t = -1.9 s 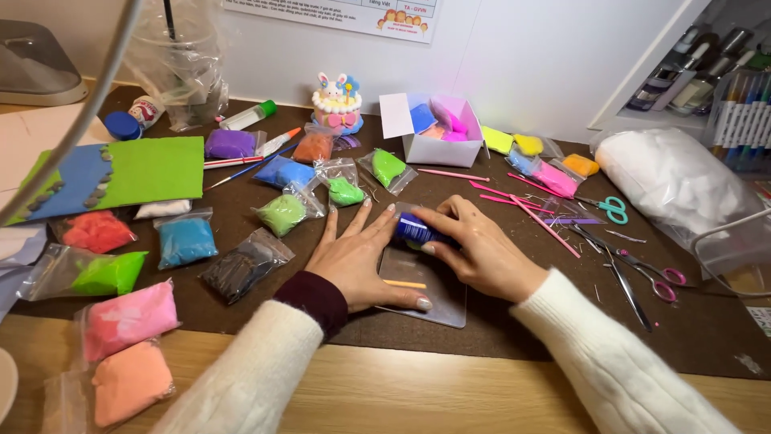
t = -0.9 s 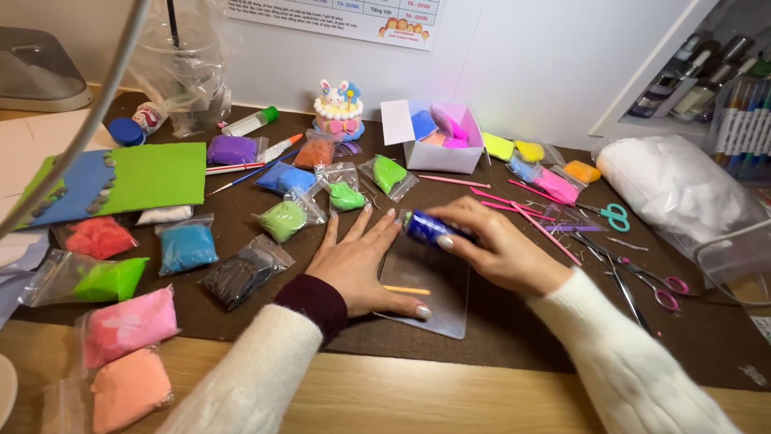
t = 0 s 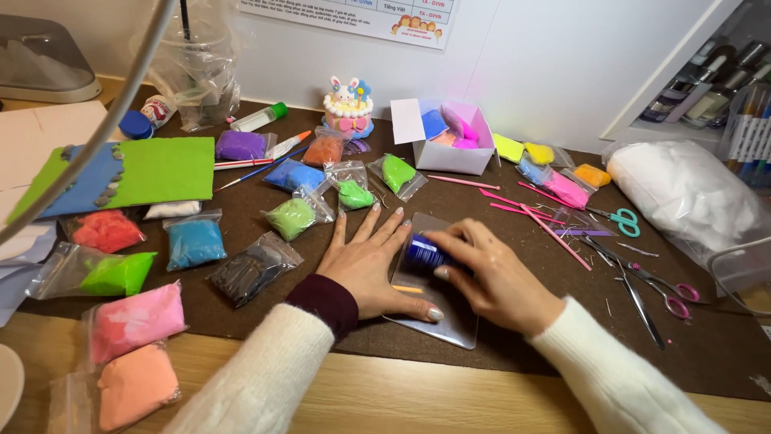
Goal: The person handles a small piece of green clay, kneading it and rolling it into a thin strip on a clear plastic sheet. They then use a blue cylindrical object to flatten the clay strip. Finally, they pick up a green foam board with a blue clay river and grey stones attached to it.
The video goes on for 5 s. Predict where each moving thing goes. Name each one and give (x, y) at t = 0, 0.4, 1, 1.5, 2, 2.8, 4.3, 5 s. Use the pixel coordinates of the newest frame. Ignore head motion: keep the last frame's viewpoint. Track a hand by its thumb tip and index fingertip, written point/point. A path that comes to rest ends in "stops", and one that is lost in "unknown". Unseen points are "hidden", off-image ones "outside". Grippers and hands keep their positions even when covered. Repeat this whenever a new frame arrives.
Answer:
small piece of light green clay: (415, 221) (415, 221) (450, 268) hidden hidden hidden (448, 260) (448, 260)
blue cylindrical bottle with silver cap: (431, 254) (491, 218) (493, 223) (442, 263) (429, 267) (450, 268) (449, 243) (447, 264)
left hand: (441, 317)/(408, 227) (440, 305)/(424, 221) (438, 279)/(434, 242) (442, 308)/(417, 230) (442, 305)/(416, 228) (426, 277)/(432, 273) (440, 310)/(425, 236) (440, 309)/(423, 233)
right hand: (438, 272)/(423, 237) (490, 235)/(480, 194) (487, 241)/(476, 200) (439, 279)/(430, 245) (435, 281)/(429, 250) (452, 282)/(441, 244) (454, 252)/(444, 224) (445, 275)/(433, 245)

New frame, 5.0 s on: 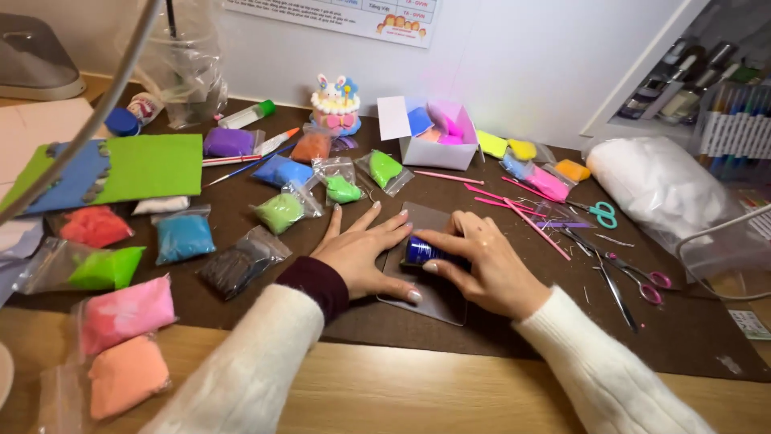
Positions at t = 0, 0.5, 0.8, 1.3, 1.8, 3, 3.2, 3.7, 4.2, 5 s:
small piece of light green clay: (425, 246) (425, 246) (425, 246) (425, 246) (425, 246) (460, 215) (473, 225) (466, 224) (454, 223) (458, 226)
blue cylindrical bottle with silver cap: (426, 252) (427, 254) (440, 224) (422, 236) (424, 215) (535, 248) stops
clear plastic sheet: (425, 265) (427, 260) (432, 244) stops
left hand: (424, 299)/(408, 227) (426, 291)/(407, 223) (442, 287)/(405, 218) (436, 287)/(398, 215) (441, 287)/(401, 216) (427, 210)/(429, 201) (447, 224)/(453, 229) (430, 231)/(436, 223) (427, 228)/(420, 231) (429, 228)/(424, 213)
right hand: (429, 267)/(417, 238) (429, 270)/(419, 238) (443, 241)/(443, 213) (428, 253)/(421, 214) (430, 234)/(430, 203) (440, 242)/(435, 234) (452, 226)/(442, 198) (440, 234)/(440, 220) (426, 246)/(430, 199) (434, 244)/(431, 216)

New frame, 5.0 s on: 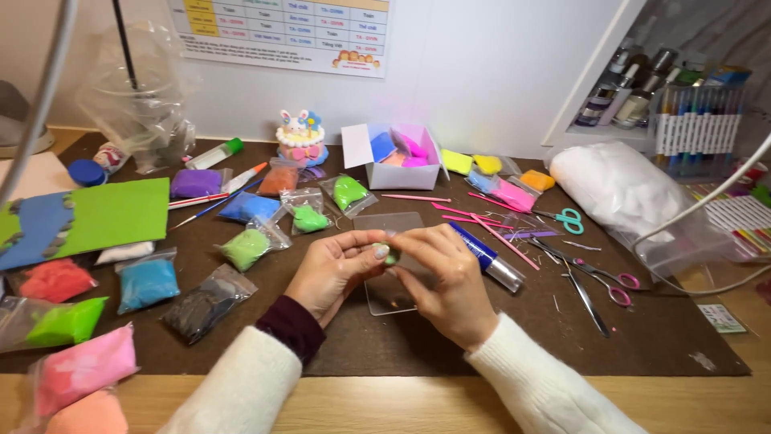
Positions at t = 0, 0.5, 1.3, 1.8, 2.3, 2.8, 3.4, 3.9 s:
small piece of light green clay: (387, 254) (359, 251) (405, 249) (424, 248) (441, 236) (427, 243) (396, 229) (410, 255)
green foam board with blue clay river and stones: (72, 219) (72, 219) (72, 219) (86, 211) (73, 173) (67, 211) stops
left hand: (391, 251)/(388, 236) (410, 260)/(401, 241) (418, 200)/(416, 235) (98, 228)/(124, 190) (46, 170)/(70, 159) (335, 206)/(338, 201) (386, 218)/(393, 213) (408, 225)/(416, 233)
right hand: (393, 268)/(386, 241) (398, 273)/(400, 237) (411, 243)/(409, 213) (416, 237)/(407, 227) (428, 227)/(416, 218) (414, 242)/(406, 221) (446, 228)/(503, 154) (400, 266)/(403, 255)

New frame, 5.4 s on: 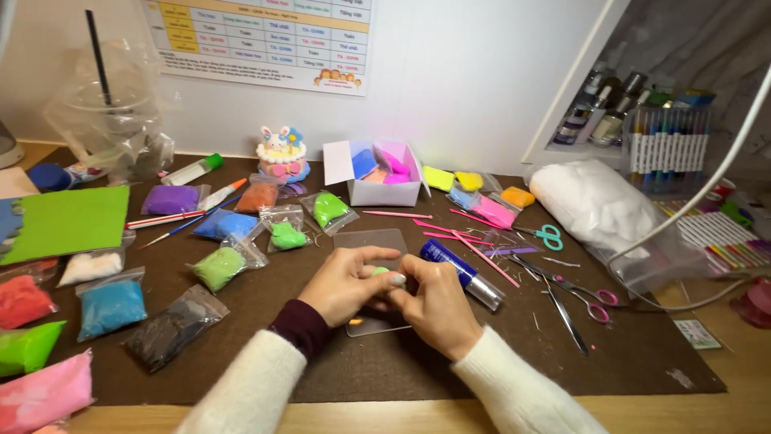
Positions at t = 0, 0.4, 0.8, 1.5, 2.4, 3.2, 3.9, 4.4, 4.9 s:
small piece of light green clay: (381, 274) (380, 273) (392, 272) (388, 263) (390, 265) (382, 269) (391, 273) (378, 272) (373, 259)
left hand: (399, 279)/(400, 258) (382, 256)/(396, 252) (386, 255)/(398, 248) (386, 259)/(393, 264) (387, 240)/(388, 271) (411, 271)/(402, 281) (388, 261)/(388, 289) (404, 289)/(390, 286) (400, 264)/(388, 291)
right hand: (392, 285)/(397, 287) (384, 283)/(384, 271) (387, 281)/(388, 274) (387, 280)/(393, 257) (396, 273)/(397, 270) (399, 274)/(401, 285) (387, 285)/(383, 261) (395, 291)/(388, 251) (379, 292)/(381, 239)

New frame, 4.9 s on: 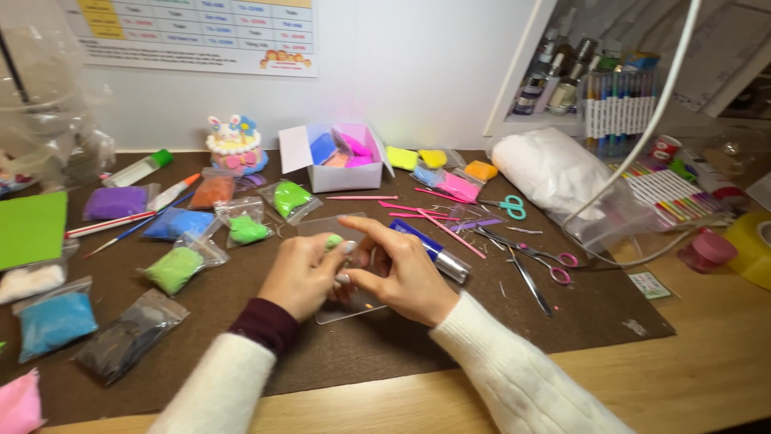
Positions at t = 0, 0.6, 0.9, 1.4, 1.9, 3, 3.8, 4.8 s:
small piece of light green clay: (334, 244) (332, 240) (331, 239) (319, 237) (336, 238) (321, 226) (345, 242) (356, 246)
plastic bag of white stuffing: (559, 178) (559, 178) (559, 178) (565, 158) (563, 156) (546, 177) stops
yellow sculpting tool with white blade: hidden hidden hidden hidden hidden (702, 117) (356, 224) (358, 231)
left hand: (363, 245)/(353, 274) (344, 233)/(337, 262) (329, 219)/(331, 253) (316, 221)/(323, 243) (341, 236)/(344, 232) (323, 213)/(336, 225) (349, 238)/(355, 240) (304, 229)/(276, 227)
right hand: (342, 276)/(340, 222) (346, 274)/(339, 223) (376, 246)/(373, 208) (554, 194)/(570, 168) (540, 196)/(556, 171) (718, 174)/(708, 160) (348, 279)/(347, 229) (348, 261)/(351, 248)

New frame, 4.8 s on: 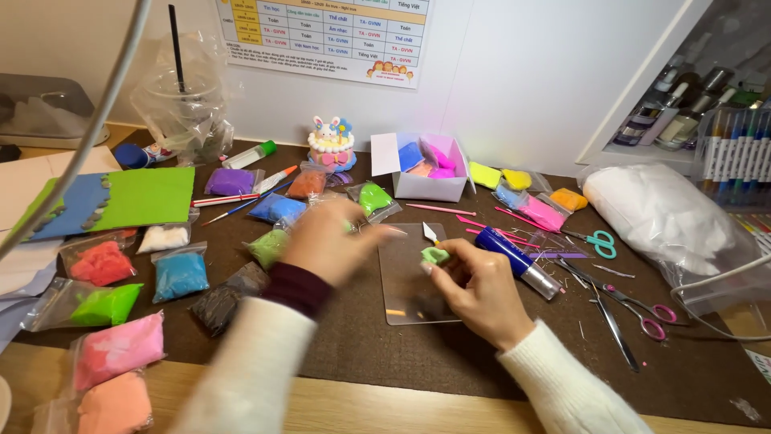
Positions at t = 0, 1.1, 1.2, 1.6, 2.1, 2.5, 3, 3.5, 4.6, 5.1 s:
small piece of light green clay: (435, 256) (462, 273) (463, 275) (464, 277) (469, 294) stops
zip bag of light green clay: (270, 246) (404, 263) (406, 264) (424, 289) (426, 293) stops
left hand: (390, 231)/(363, 225) (408, 286)/(418, 237) (409, 287)/(421, 232) (436, 261)/(423, 276) (418, 267)/(423, 278) (419, 268)/(423, 279) (418, 278)/(425, 282) (417, 279)/(426, 282) (417, 284)/(426, 283) (418, 276)/(425, 284)
right hand: (426, 269)/(430, 256) (432, 271)/(428, 280) (430, 277)/(431, 285) stops

